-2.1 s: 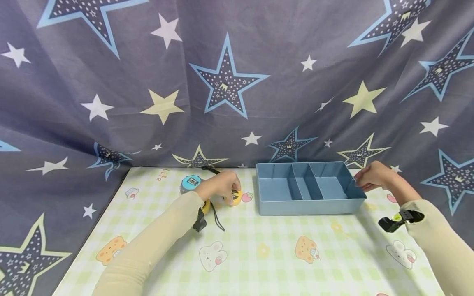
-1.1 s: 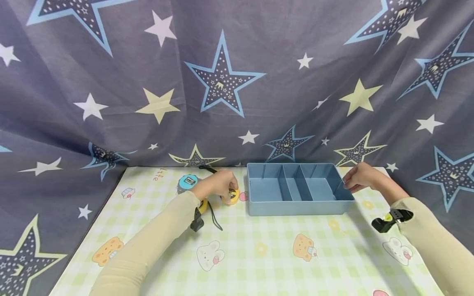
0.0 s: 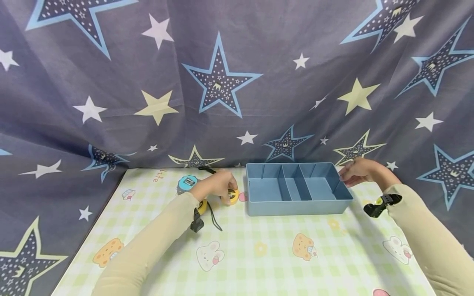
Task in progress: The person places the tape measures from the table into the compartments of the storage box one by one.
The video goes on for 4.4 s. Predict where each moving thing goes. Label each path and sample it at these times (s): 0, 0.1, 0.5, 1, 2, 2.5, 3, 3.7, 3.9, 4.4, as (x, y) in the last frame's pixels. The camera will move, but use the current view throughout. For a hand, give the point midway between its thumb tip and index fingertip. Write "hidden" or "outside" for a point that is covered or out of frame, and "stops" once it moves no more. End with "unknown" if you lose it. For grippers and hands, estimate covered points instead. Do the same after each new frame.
small yellow tape measure: (233, 197) (232, 197) (232, 196) (232, 196) (225, 189) (222, 183) (224, 179) (221, 176) (219, 174) (221, 169)
left hand: (227, 195) (227, 195) (227, 196) (228, 196) (222, 189) (218, 185) (221, 181) (217, 177) (216, 175) (218, 170)

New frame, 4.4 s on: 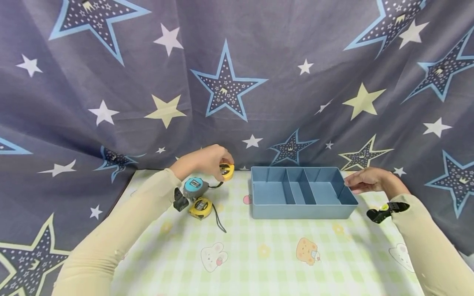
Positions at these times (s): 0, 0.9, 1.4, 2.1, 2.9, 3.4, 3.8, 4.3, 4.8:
small yellow tape measure: (227, 171) (232, 170) (235, 168) (240, 168) (244, 167) (248, 167) (252, 169) (255, 170) (260, 171)
left hand: (224, 172) (229, 171) (232, 170) (236, 169) (240, 167) (244, 168) (247, 169) (250, 171) (255, 171)

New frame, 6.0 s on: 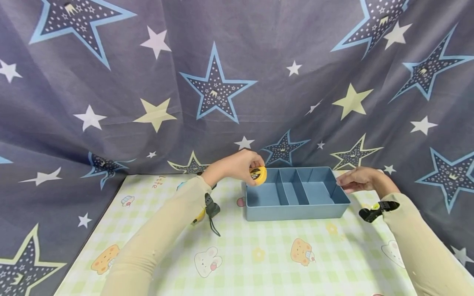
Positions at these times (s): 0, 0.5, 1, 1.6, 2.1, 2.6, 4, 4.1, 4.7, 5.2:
small yellow tape measure: (258, 175) (259, 176) (261, 178) (262, 180) (263, 180) (264, 181) (263, 184) stops
left hand: (254, 176) (255, 177) (256, 179) (257, 180) (259, 180) (260, 181) (259, 183) stops

